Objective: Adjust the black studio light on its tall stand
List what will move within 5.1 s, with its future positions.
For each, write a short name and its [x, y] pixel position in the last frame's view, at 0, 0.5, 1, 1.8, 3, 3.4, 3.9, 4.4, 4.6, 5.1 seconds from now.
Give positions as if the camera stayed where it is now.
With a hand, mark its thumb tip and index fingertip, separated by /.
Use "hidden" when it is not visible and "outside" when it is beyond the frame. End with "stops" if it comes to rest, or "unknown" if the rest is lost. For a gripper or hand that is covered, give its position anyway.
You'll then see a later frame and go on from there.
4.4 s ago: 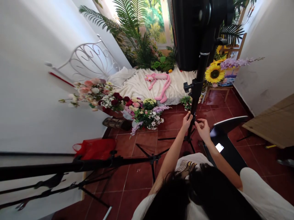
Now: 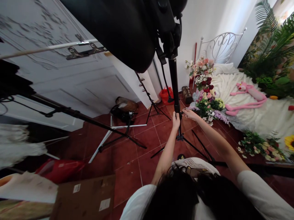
black studio light with dish reflector on stand: [173, 67] [173, 67] [174, 67] [176, 61] [173, 57] stops
right hand: [181, 110]/[182, 114] [183, 112]/[182, 110] [185, 111]/[183, 107] [169, 110]/[172, 108] [176, 98]/[178, 91] [185, 120]/[183, 113] [182, 114]/[181, 109] [182, 108]/[183, 107] [181, 107]/[183, 108] [177, 110]/[180, 112]

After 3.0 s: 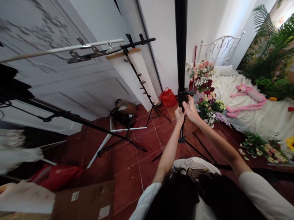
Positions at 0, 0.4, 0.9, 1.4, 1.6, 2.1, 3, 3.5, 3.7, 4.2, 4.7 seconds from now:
black studio light with dish reflector on stand: [181, 61] [181, 58] [181, 61] [181, 62] [181, 61] [180, 61] [181, 62] [180, 64] [181, 65] [181, 69] [198, 103]
right hand: [182, 102]/[183, 94] [190, 123]/[187, 116] [186, 117]/[185, 112] [185, 111]/[186, 110] [185, 109]/[186, 110] [180, 112]/[183, 115] [188, 112]/[183, 116] [186, 110]/[190, 117] [186, 109]/[190, 116] [197, 122]/[198, 123] [227, 153]/[230, 155]

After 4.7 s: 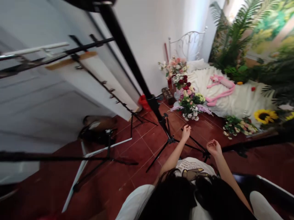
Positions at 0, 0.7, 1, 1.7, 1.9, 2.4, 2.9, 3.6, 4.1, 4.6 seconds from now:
right hand: [212, 140]/[215, 141] [247, 158]/[243, 155] [247, 157]/[244, 156] unknown

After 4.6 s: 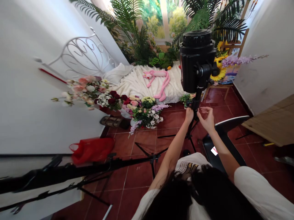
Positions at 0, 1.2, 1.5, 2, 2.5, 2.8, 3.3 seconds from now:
left hand: [194, 105]/[197, 110] [194, 107]/[197, 110] [194, 105]/[197, 110] [194, 106]/[197, 110] [192, 107]/[196, 111] [177, 133]/[178, 136] [101, 181]/[104, 174]
right hand: [198, 112]/[203, 108] [196, 122]/[202, 117] [195, 120]/[201, 116] [195, 117]/[201, 115] [198, 117]/[202, 118] [193, 121]/[199, 126] [160, 134]/[168, 134]

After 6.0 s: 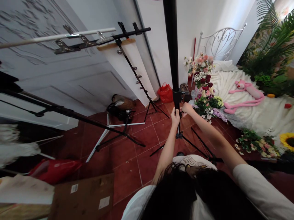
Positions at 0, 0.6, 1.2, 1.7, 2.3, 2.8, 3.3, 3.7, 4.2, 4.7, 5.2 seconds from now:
left hand: [177, 109]/[180, 111] [177, 109]/[180, 111] [177, 109]/[180, 111] [177, 109]/[180, 111] [177, 109]/[180, 112] [177, 109]/[180, 110] [171, 107]/[180, 106] [168, 107]/[179, 104] [170, 108]/[179, 104] [173, 107]/[181, 109] [172, 107]/[181, 112]

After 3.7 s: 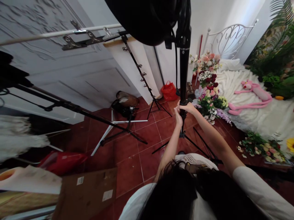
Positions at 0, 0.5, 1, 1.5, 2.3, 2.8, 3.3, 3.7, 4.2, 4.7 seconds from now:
left hand: [173, 108]/[183, 105] [174, 108]/[184, 105] [178, 108]/[185, 110] [176, 107]/[185, 113] [176, 106]/[185, 112] stops
right hand: [177, 108]/[179, 109] [175, 107]/[179, 108] [180, 112]/[182, 108] [191, 119]/[188, 112] [187, 108]/[187, 106] unknown

